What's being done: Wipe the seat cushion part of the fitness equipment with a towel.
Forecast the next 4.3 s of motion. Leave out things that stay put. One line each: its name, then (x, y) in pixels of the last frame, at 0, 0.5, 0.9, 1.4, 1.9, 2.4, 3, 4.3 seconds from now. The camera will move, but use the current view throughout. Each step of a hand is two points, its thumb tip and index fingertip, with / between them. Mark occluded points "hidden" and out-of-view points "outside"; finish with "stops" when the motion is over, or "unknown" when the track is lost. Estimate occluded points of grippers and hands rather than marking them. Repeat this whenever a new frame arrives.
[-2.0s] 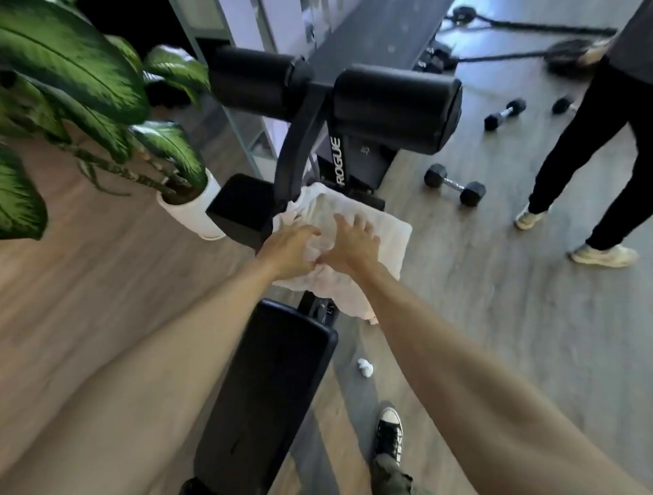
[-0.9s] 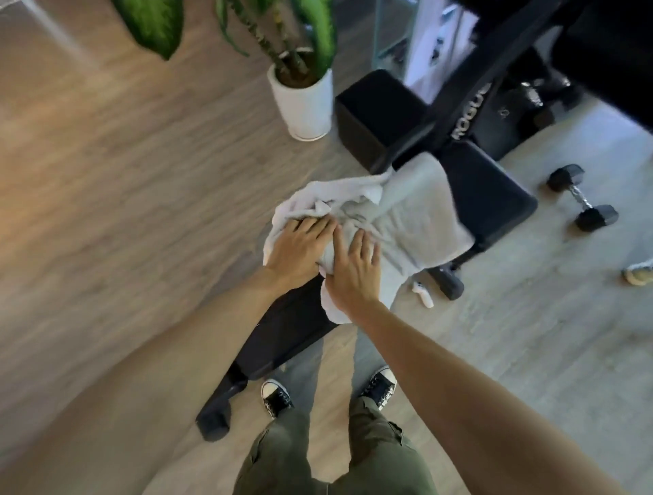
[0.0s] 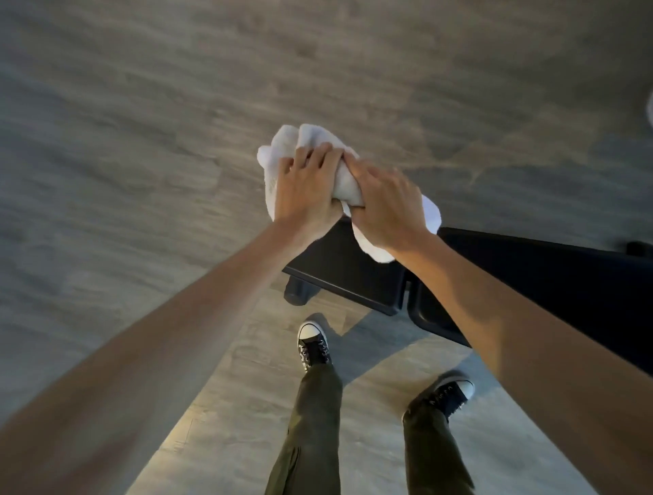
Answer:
white towel: (342, 186) (326, 249) (325, 248) (357, 245) (378, 247) (387, 255) (447, 264) (557, 268)
left hand: (331, 203)/(337, 165) (308, 270)/(303, 233) (316, 272)/(304, 242) (351, 249)/(344, 218) (374, 254)/(369, 222) (386, 303)/(376, 267) (443, 315)/(439, 276) (561, 275)/(551, 239)
right hand: (349, 202)/(348, 158) (311, 267)/(311, 241) (316, 273)/(315, 247) (355, 250)/(352, 228) (380, 253)/(374, 230) (388, 305)/(385, 275) (445, 318)/(443, 288) (567, 276)/(561, 256)

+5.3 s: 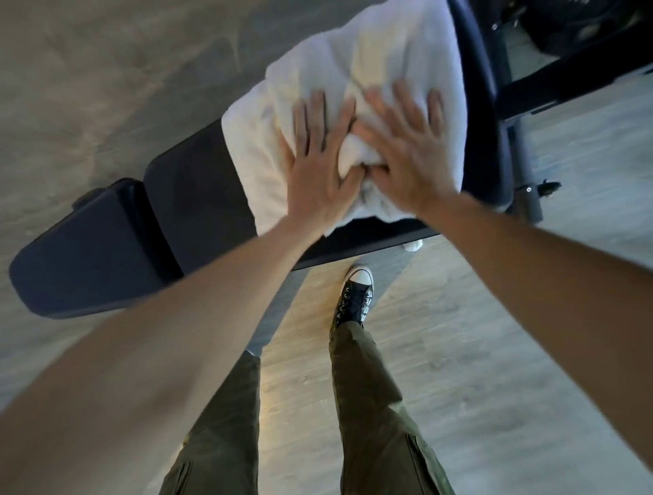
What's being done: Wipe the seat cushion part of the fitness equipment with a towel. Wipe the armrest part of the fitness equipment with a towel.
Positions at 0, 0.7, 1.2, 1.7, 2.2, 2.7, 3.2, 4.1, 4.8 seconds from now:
white towel: (349, 117) (421, 82) (397, 146) (435, 105) (339, 155) (219, 204) (20, 266) hidden hidden
left hand: (363, 171)/(341, 117) (438, 115)/(422, 53) (397, 243)/(396, 182) (450, 135)/(453, 75) (318, 244)/(323, 188) (203, 256)/(207, 235) outside unknown
right hand: (365, 169)/(361, 131) (446, 111)/(440, 75) (392, 239)/(399, 214) (454, 147)/(463, 110) (318, 245)/(323, 218) (258, 278)/(234, 214) (126, 216)/(148, 179) unknown

